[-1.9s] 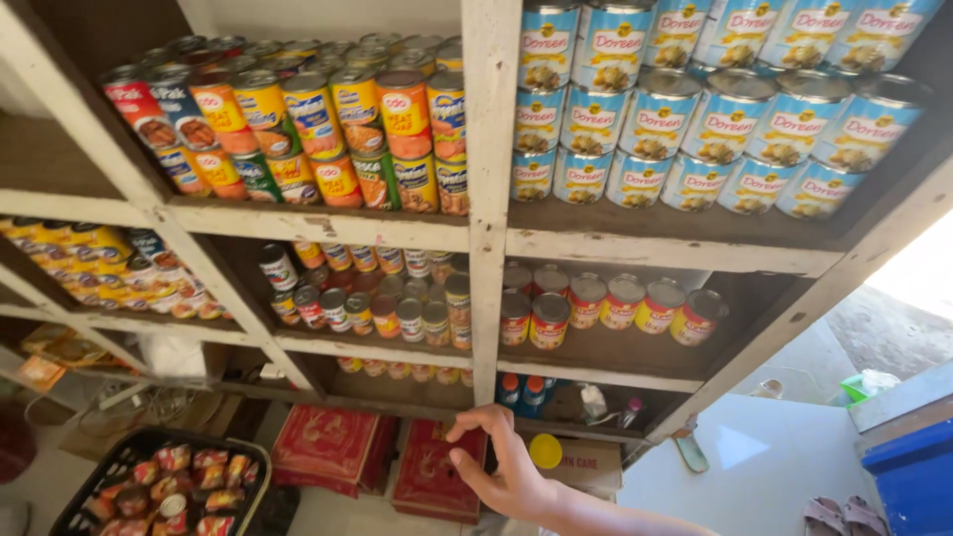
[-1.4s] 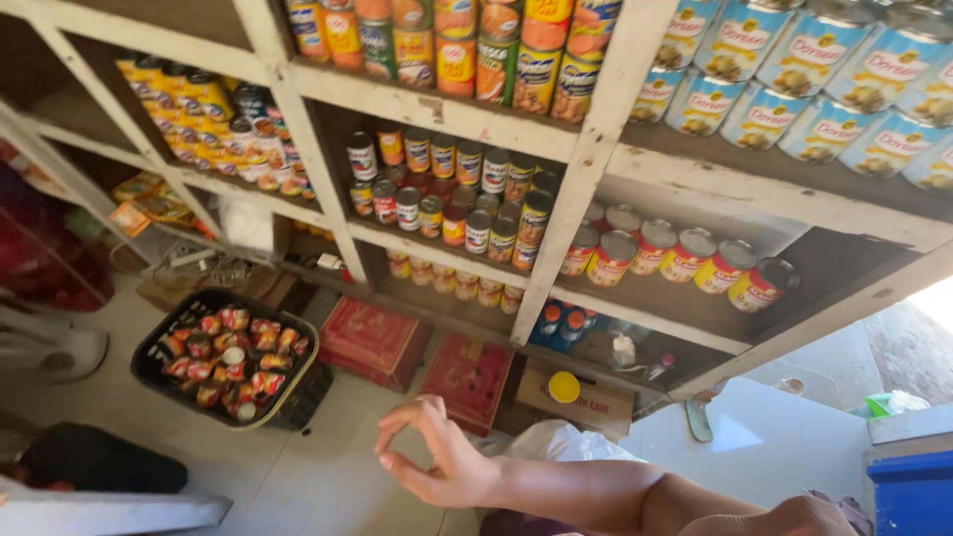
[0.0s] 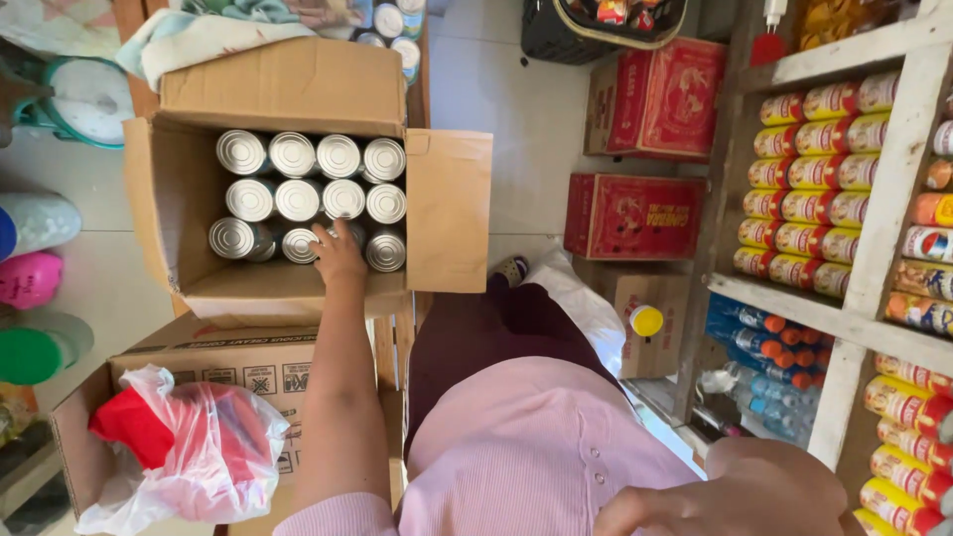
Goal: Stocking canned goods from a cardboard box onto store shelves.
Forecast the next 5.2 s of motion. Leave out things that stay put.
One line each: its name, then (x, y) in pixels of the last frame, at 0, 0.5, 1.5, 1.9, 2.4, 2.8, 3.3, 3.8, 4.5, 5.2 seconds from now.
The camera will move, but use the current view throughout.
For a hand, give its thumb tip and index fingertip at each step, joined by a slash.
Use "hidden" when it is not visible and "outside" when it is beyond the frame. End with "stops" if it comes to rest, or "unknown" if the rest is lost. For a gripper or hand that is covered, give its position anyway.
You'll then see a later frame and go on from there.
blue and white Doreen can: (345, 238) (346, 240) (703, 398) (787, 517) outside outside outside outside outside outside
left hand: (351, 259)/(342, 221) (360, 261)/(326, 220) (741, 387)/(741, 360) (799, 513)/(819, 491) outside outside outside outside outside outside
right hand: (729, 522)/(719, 508) (735, 532)/outside (717, 427)/(709, 372) outside/(790, 489) outside outside outside outside outside outside

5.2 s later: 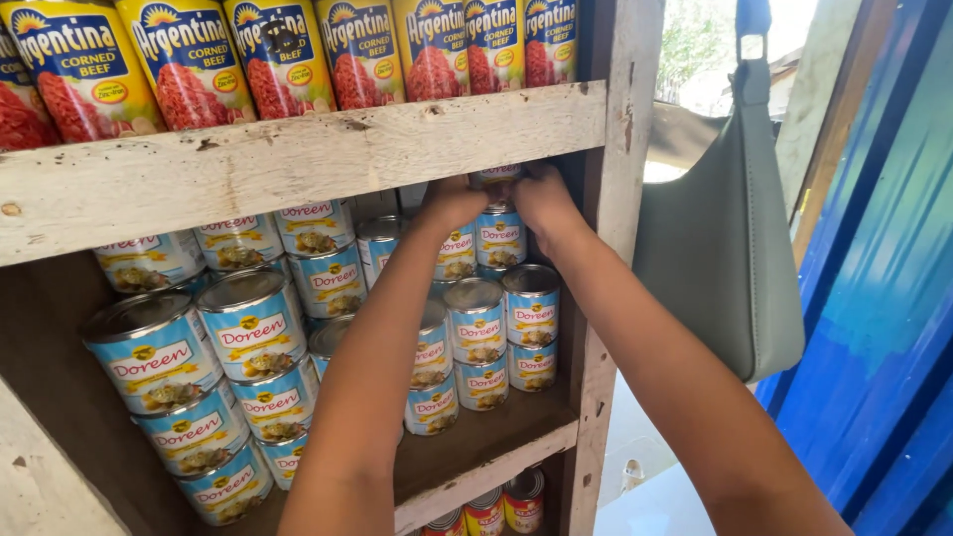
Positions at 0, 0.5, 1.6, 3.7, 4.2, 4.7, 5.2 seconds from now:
left hand: (509, 193)/(480, 150) (513, 198)/(485, 153) (525, 207)/(498, 168) unknown
right hand: (509, 188)/(500, 164) (511, 193)/(509, 159) (525, 246)/(536, 202) outside/(664, 515) outside/(662, 498) outside/(590, 509) outside

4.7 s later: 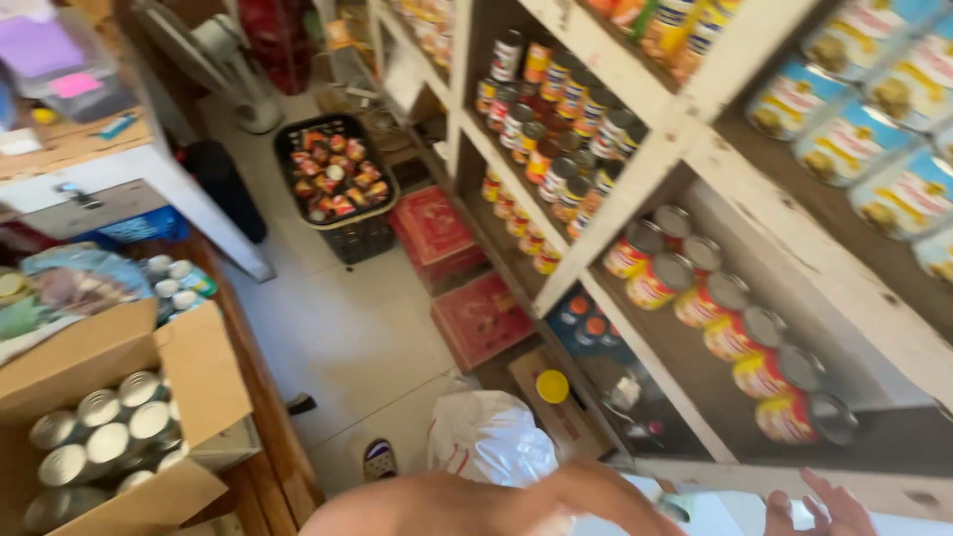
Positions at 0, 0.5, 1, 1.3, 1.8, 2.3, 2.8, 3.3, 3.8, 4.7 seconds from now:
blue and white Doreen can: hidden (199, 447) (199, 447) (199, 447) (212, 443) (65, 452) (179, 384) (364, 266) (450, 237) (633, 233)
right hand: (781, 484)/(822, 487) (553, 383)/(593, 374) (372, 305)/(396, 279) (321, 301)/(342, 271) (350, 312)/(346, 276) (269, 330)/(276, 293) (222, 360)/(234, 347) (383, 281)/(386, 264) (456, 263)/(479, 235) (606, 254)/(661, 239)

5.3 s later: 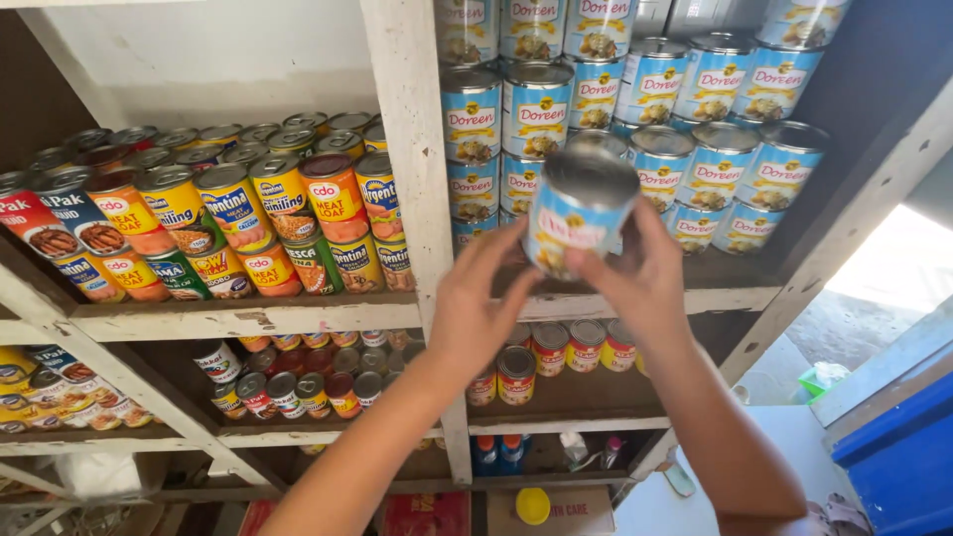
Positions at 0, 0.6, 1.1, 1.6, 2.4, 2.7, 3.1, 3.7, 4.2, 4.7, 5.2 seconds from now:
blue and white Doreen can: (579, 213) (510, 46) (470, 38) (465, 39) (464, 40) (464, 42) (463, 40) (464, 46) (464, 42) (463, 48) (463, 55)
left hand: (536, 280)/(526, 218) (487, 123)/(477, 70) (513, 168)/(454, 80) (529, 172)/(452, 91) (529, 179)/(446, 93) (530, 179)/(444, 94) (529, 180)/(442, 95) (530, 183)/(447, 102) (530, 187)/(447, 109) (522, 170)/(444, 94) (521, 168)/(444, 94)
right hand: (571, 255)/(595, 191) (508, 71)/(521, 20) (468, 53)/outside (466, 58)/(462, 5) (455, 76)/(462, 8) (455, 75)/(460, 10) (459, 72)/(459, 16) (459, 72)/(461, 28) (460, 74)/(466, 21) (467, 82)/(468, 47) (477, 87)/(487, 26)

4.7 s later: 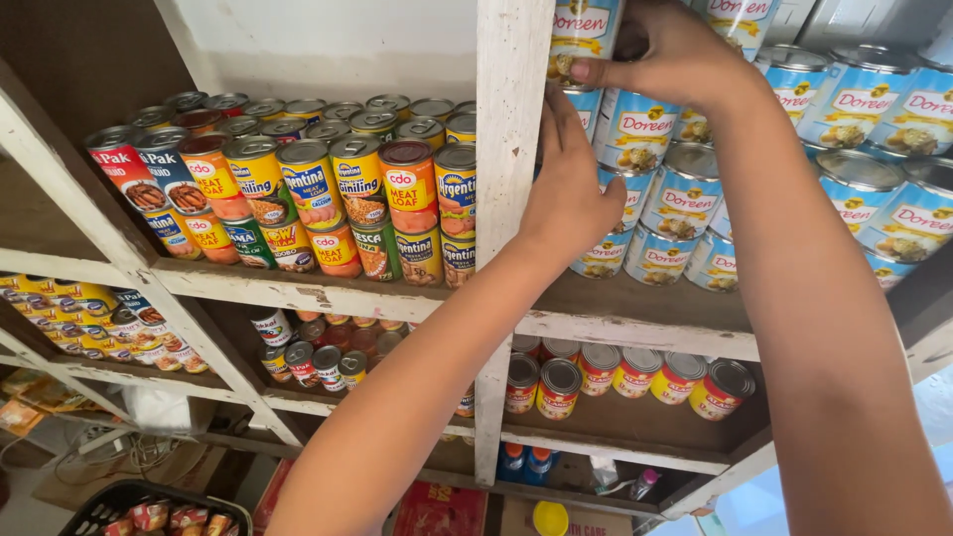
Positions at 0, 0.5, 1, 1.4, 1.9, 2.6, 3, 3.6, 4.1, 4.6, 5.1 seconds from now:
left hand: (623, 182)/(550, 88) (621, 180)/(550, 88) (519, 391)/(488, 296) (426, 513)/(407, 464) outside outside outside outside outside outside outside
right hand: (578, 78)/(583, 37) (588, 84)/(610, 15) (656, 233)/(691, 211) (617, 247)/(670, 193) (620, 223)/(666, 173) (625, 268)/(652, 241) (527, 394)/(525, 384) outside outside outside outside

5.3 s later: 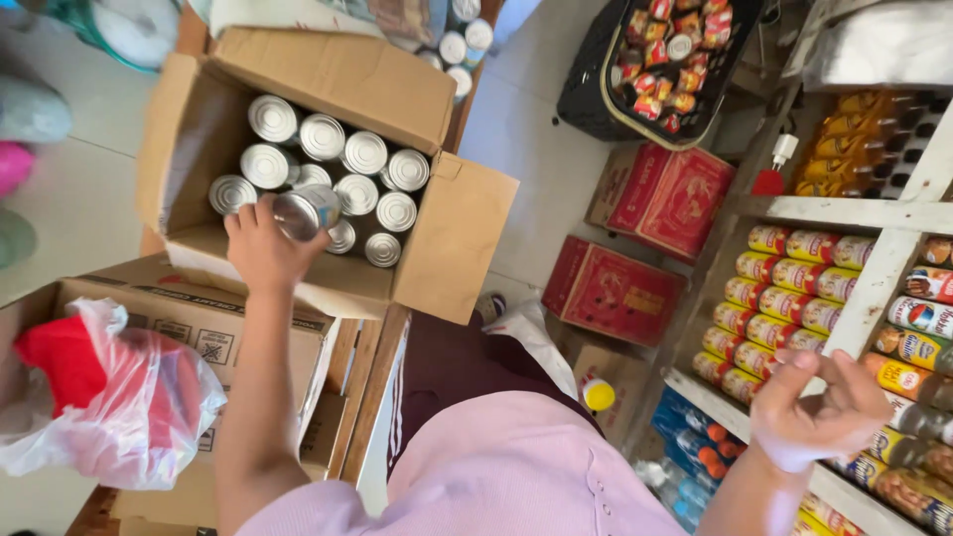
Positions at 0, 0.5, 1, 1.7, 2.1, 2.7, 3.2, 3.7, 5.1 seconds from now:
blue and white Doreen can: (307, 211) (559, 335) (842, 493) outside outside outside outside outside outside
left hand: (324, 236)/(274, 198) (542, 337)/(524, 279) (830, 505)/(866, 445) outside outside outside outside outside outside
right hand: (809, 361)/(846, 369) (755, 414)/(782, 406) (787, 519)/(821, 450) outside/(868, 530) outside outside outside outside outside

